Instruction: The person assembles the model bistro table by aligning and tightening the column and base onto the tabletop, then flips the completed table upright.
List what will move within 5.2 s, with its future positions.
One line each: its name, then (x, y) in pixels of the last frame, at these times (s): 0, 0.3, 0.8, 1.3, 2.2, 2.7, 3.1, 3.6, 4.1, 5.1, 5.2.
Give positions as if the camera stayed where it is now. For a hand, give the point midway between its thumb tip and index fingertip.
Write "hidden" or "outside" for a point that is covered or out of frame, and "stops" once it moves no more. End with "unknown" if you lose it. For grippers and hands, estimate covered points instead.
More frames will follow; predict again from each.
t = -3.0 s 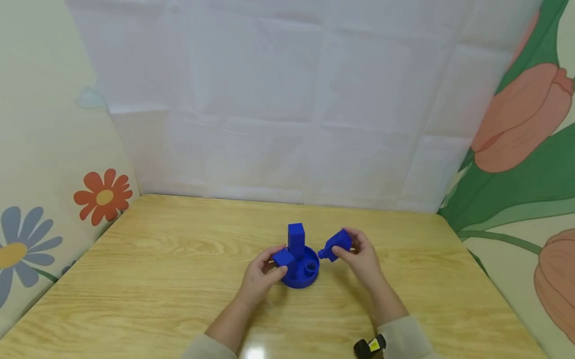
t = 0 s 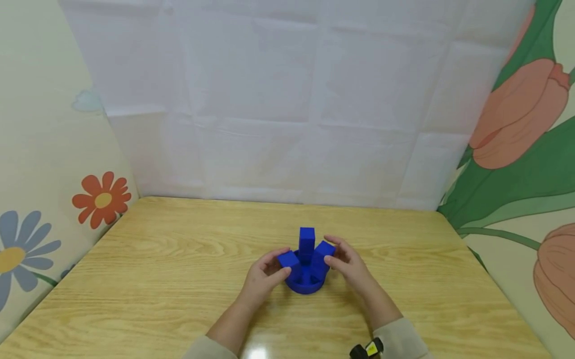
right hand: (306, 246) (308, 250) (317, 251) (317, 257) (310, 259) (296, 257) (295, 253) (295, 251) (296, 249) (305, 251) (306, 252)

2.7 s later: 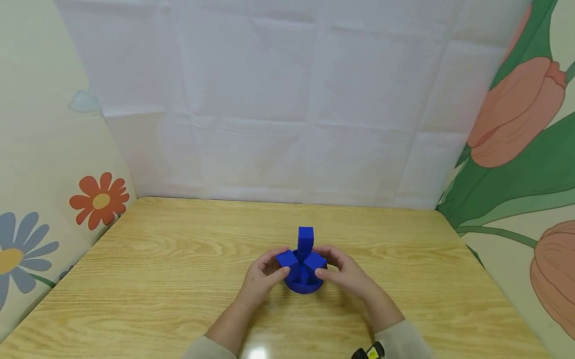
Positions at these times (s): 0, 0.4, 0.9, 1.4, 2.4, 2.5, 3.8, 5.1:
right hand: (295, 257) (295, 253) (294, 250) (296, 248) (304, 250) (305, 251) (302, 255) (300, 267)

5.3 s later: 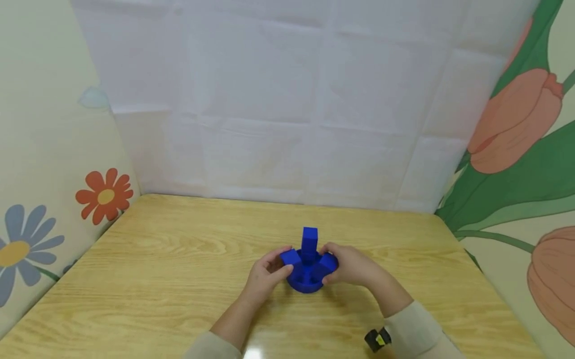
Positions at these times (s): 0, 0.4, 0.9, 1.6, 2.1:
blue round tabletop with two attached legs: (305, 273) (302, 269) (293, 258) (286, 242) (303, 245)
blue square screw-in table leg: (324, 266) (328, 263) (323, 262) (306, 262) (301, 278)
left hand: (274, 255) (271, 251) (273, 251) (268, 239) (282, 241)
right hand: (302, 267) (306, 262) (303, 259) (314, 231) (291, 238)

